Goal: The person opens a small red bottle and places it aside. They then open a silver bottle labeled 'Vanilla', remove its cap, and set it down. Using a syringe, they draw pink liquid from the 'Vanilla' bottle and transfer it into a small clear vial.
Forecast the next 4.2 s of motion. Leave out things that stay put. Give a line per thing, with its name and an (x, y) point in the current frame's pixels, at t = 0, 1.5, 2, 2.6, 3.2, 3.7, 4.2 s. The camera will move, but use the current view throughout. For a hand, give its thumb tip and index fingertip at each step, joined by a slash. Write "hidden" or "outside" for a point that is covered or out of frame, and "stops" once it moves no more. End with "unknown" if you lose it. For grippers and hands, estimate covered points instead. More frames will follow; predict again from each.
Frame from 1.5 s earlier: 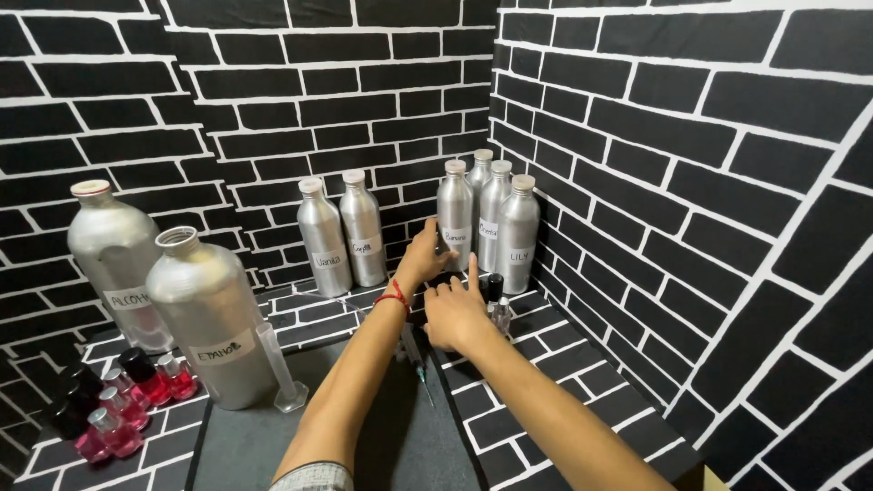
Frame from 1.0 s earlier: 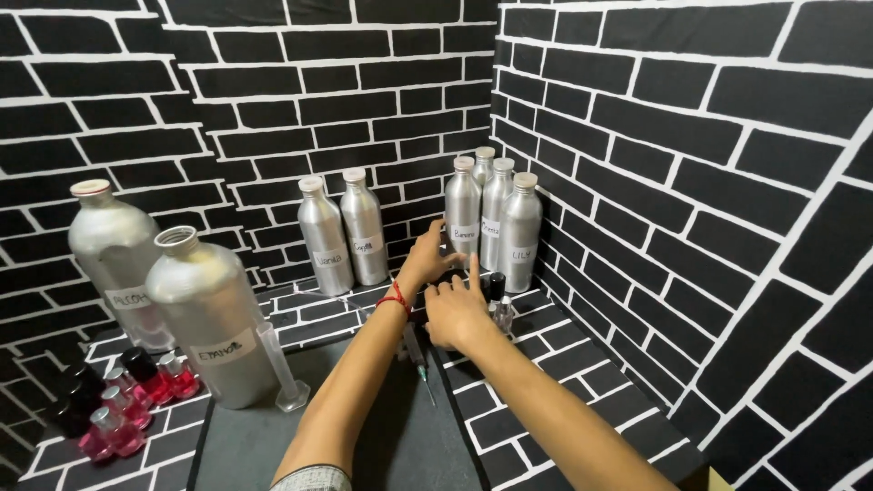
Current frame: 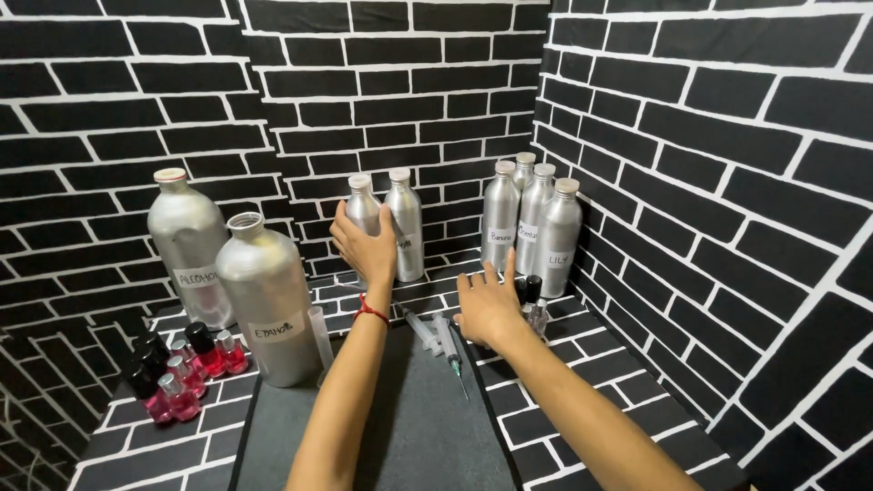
silver bottle labeled Vanilla: (364, 229) (378, 281) (384, 291) stops
white plastic bottle cap: (359, 180) (373, 228) (371, 228) (371, 229) (375, 229) (371, 228) hidden
left hand: (387, 209)/(344, 203) (399, 255)/(357, 242) (381, 230)/(366, 216) (378, 225)/(372, 217) (384, 227)/(379, 224) (379, 224)/(376, 215) (389, 223)/(388, 225)
right hand: (457, 318)/(466, 277) (441, 336)/(433, 316) (454, 346)/(435, 334) (438, 350)/(423, 342) (443, 358)/(440, 338) (431, 364)/(433, 343) (394, 339)/(414, 312)

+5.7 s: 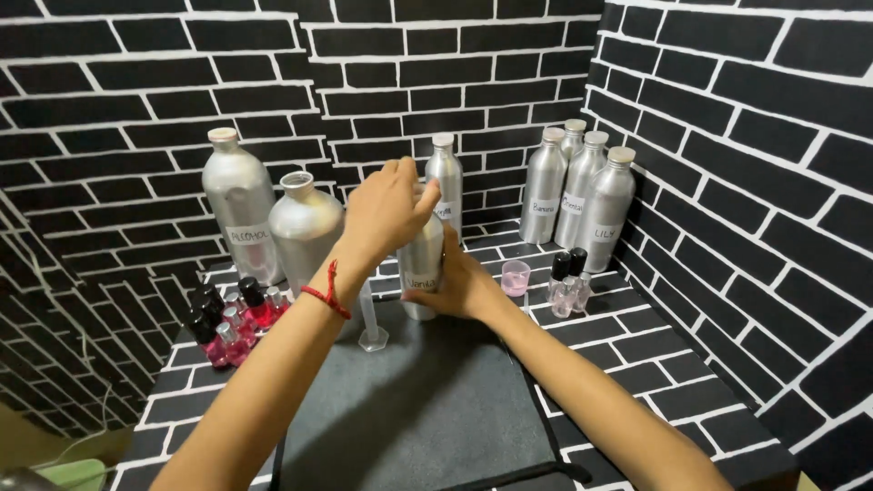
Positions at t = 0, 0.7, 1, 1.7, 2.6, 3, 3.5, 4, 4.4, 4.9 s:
left hand: (438, 185)/(413, 189) (412, 184)/(425, 179) (423, 186)/(426, 179) (422, 185)/(438, 181) (418, 182)/(434, 175) (429, 184)/(431, 178) (443, 184)/(424, 179) (429, 181)/(430, 179) (441, 184)/(421, 179) (440, 185)/(413, 180)
right hand: (399, 296)/(434, 224) (408, 295)/(430, 245) (411, 296)/(429, 246) (410, 297)/(433, 250) (413, 295)/(438, 246) (413, 297)/(436, 252) (411, 293)/(436, 258) (410, 295)/(438, 252) stops

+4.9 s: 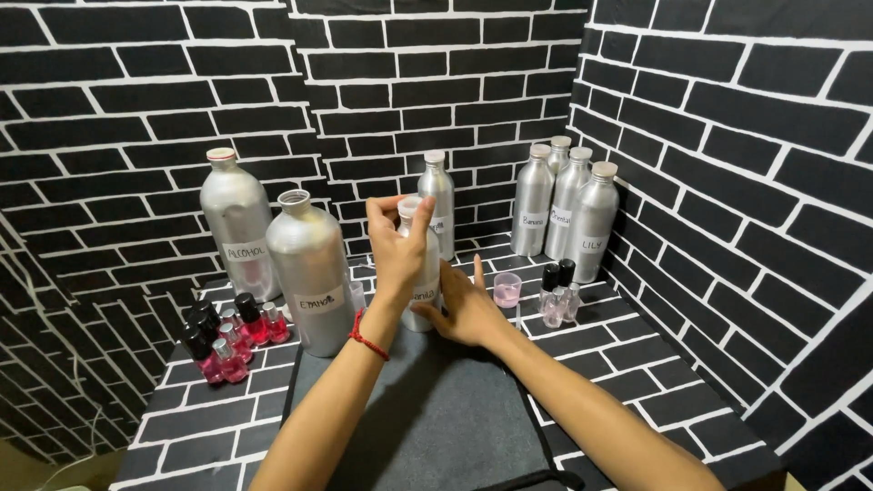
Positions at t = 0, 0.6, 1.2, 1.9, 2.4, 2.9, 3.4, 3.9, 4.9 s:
white plastic bottle cap: (409, 206) (412, 205) (413, 202) (411, 197) (392, 233) hidden hidden hidden hidden
left hand: (432, 202)/(406, 197) (437, 200)/(407, 196) (416, 193)/(411, 189) (420, 206)/(409, 206) (393, 250)/(382, 247) (385, 292)/(381, 288) (397, 322)/(394, 318) (393, 326)/(389, 324) (412, 319)/(419, 304)
right hand: (408, 309)/(433, 264) (408, 308)/(435, 261) (405, 305)/(434, 256) (412, 311)/(436, 263) (407, 324)/(432, 254) (418, 329)/(432, 254) (417, 335)/(433, 256) (422, 340)/(436, 266) (467, 304)/(457, 287)

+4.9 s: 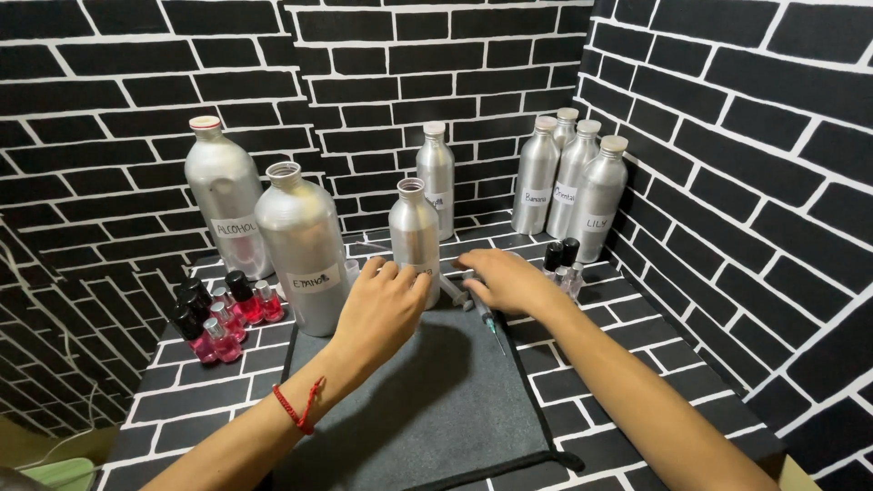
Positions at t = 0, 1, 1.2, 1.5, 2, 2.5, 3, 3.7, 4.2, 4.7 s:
small clear glass vial: (567, 273) (567, 273) (567, 273) (567, 273) (567, 273) (567, 273) (565, 265) (507, 241) (441, 315) (429, 312)
black spray cap with dip tube: (570, 250) (570, 250) (570, 250) (570, 250) (570, 250) (570, 250) (567, 242) (524, 225) (458, 291) (460, 305)
left hand: (411, 298)/(418, 283) (411, 333)/(409, 332) (408, 334)/(405, 333) (410, 335)/(408, 334) (409, 334)/(408, 334) (408, 334)/(408, 334) (408, 334)/(410, 334) (413, 331)/(410, 327) (423, 337)/(419, 306) (425, 329)/(426, 305)
right hand: (469, 283)/(458, 265) (458, 297)/(461, 286) (455, 303)/(462, 288) (452, 312)/(459, 289) (504, 229)/(499, 224) (572, 243)/(559, 235) (570, 244)/(558, 236) (516, 230)/(513, 219) (460, 293)/(453, 279) (462, 317)/(445, 297)

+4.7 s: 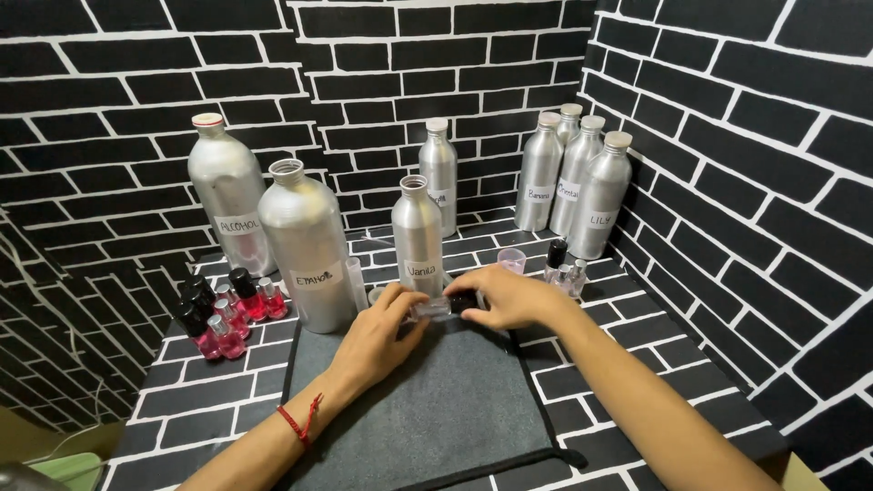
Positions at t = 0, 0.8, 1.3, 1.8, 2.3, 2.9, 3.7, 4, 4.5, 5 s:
black spray cap with dip tube: (462, 301) (459, 300) (450, 301) (453, 302) (453, 300) (459, 290) (465, 280) (461, 280) (451, 288) (439, 312)
left hand: (427, 326)/(428, 301) (442, 308)/(439, 295) (426, 303)/(421, 319) (440, 322)/(432, 305) (445, 320)/(436, 296) (439, 328)/(433, 305) (434, 332)/(423, 308) (427, 326)/(418, 305) (425, 322)/(415, 300) (426, 321)/(414, 296)
right hand: (464, 313)/(447, 294) (461, 305)/(464, 309) (454, 309)/(457, 307) (456, 309)/(457, 306) (456, 307)/(456, 304) (454, 298)/(457, 297) (465, 295)/(471, 279) (482, 297)/(463, 278) (473, 300)/(447, 295) (456, 300)/(454, 284)

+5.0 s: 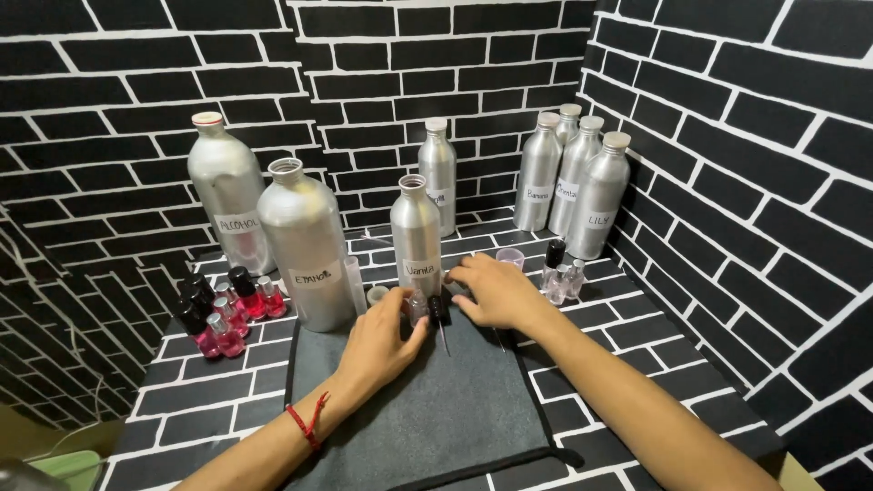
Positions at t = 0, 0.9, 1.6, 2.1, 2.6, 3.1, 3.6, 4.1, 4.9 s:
syringe with long flexible tube: hidden (449, 270) (455, 248) (458, 232) (469, 222) (474, 214) (483, 220) (471, 189) (532, 167)
left hand: (425, 321)/(413, 296) (401, 294)/(402, 270) (371, 282)/(362, 249) (368, 281)/(364, 247) (382, 278)/(364, 238) (390, 290)/(394, 265) (385, 292)/(387, 266) stops
right hand: (455, 300)/(453, 284) (460, 304)/(446, 289) (474, 277)/(463, 268) (476, 269)/(464, 259) (482, 261)/(472, 253) (474, 246)/(482, 247) (479, 240)/(483, 219) (478, 212)/(464, 188) (536, 189)/(521, 168)

